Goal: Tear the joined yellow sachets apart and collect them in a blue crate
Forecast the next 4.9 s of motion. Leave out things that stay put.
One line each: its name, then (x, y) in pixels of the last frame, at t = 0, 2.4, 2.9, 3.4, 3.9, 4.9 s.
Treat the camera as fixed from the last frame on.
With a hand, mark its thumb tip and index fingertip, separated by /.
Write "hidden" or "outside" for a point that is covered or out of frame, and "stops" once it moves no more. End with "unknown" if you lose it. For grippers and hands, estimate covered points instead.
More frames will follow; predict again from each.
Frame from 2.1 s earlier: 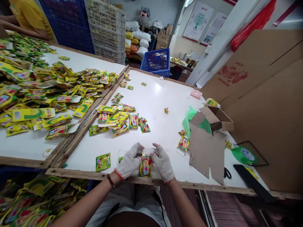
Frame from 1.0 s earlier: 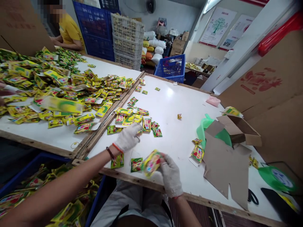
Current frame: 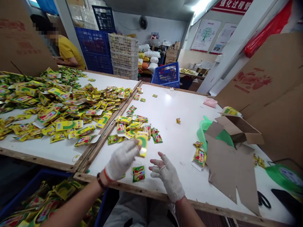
yellow sachet pack: (142, 143) (156, 180) hidden hidden hidden hidden
yellow sachet pack: hidden hidden (135, 140) (159, 177) (158, 178) (132, 189)
left hand: (133, 152)/(142, 146) (153, 169)/(153, 168) (136, 137)/(136, 136) (157, 171)/(157, 164) (156, 172)/(156, 161) (123, 155)/(127, 146)
right hand: (160, 160)/(158, 154) (160, 170)/(161, 164) (146, 170)/(145, 160) (164, 173)/(165, 168) (164, 168)/(160, 165) (148, 178)/(143, 171)

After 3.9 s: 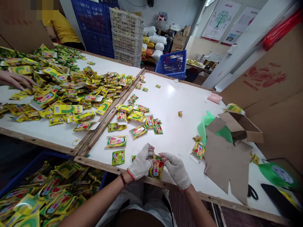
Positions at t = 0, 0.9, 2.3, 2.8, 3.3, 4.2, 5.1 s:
yellow sachet pack: (157, 167) (131, 175) hidden hidden hidden hidden hidden
yellow sachet pack: (116, 141) (121, 142) hidden (156, 161) (153, 165) hidden hidden
yellow sachet pack: hidden hidden hidden (123, 125) (123, 125) (158, 165) (157, 168)
left hand: (155, 161)/(156, 151) (123, 143)/(127, 134) unknown
right hand: (163, 158)/(160, 154) (148, 166)/(143, 159) unknown

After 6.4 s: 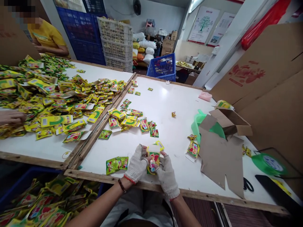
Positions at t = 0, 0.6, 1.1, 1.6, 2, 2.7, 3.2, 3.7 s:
yellow sachet pack: (153, 161) (151, 170) (151, 171) (150, 172) hidden hidden hidden hidden
yellow sachet pack: (160, 146) (160, 146) (160, 146) (160, 146) (154, 152) (150, 168) (150, 172) (150, 171)
left hand: (150, 157)/(148, 148) (149, 161)/(152, 158) (148, 164)/(150, 154) (151, 165)/(153, 167) (115, 161)/(120, 157) (149, 160)/(148, 152) (150, 165)/(151, 160) (149, 166)/(151, 158)
right hand: (155, 165)/(158, 153) (157, 164)/(154, 161) (155, 159)/(152, 158) (158, 169)/(150, 161) (160, 157)/(155, 144) (156, 162)/(157, 156) (158, 160)/(156, 155) (157, 162)/(151, 161)

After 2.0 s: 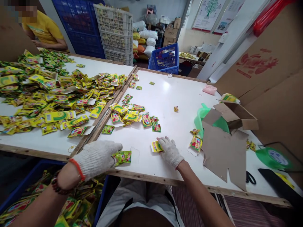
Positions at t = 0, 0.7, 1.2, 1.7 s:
yellow sachet pack: (157, 146) (153, 162) (153, 166) (154, 165)
left hand: (119, 155)/(123, 151) (152, 154)/(150, 146) (153, 158)/(154, 154) (152, 160)/(154, 152)
right hand: (163, 151)/(157, 139) (159, 156)/(160, 151) (161, 154)/(159, 149) (160, 156)/(154, 155)

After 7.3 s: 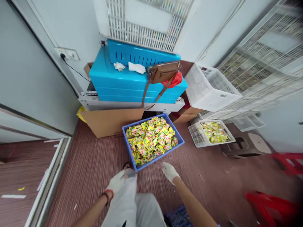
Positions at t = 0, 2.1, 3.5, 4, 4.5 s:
blue crate of yellow sachets: (152, 140) (152, 140) (157, 140) (168, 157) (168, 157)
left hand: (131, 168)/(130, 164) (144, 136)/(140, 132) (142, 167)/(141, 170) unknown
right hand: (159, 169)/(160, 168) (153, 141)/(150, 135) unknown

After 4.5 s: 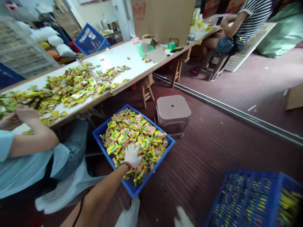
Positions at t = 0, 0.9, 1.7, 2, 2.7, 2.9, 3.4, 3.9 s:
blue crate of yellow sachets: (134, 145) (133, 146) (154, 197) (160, 224) stops
left hand: (141, 157)/(140, 146) (144, 192)/(142, 183) outside outside (166, 165)/(165, 157) (184, 180)/(187, 171) (169, 208)/(172, 193) outside/(156, 221)

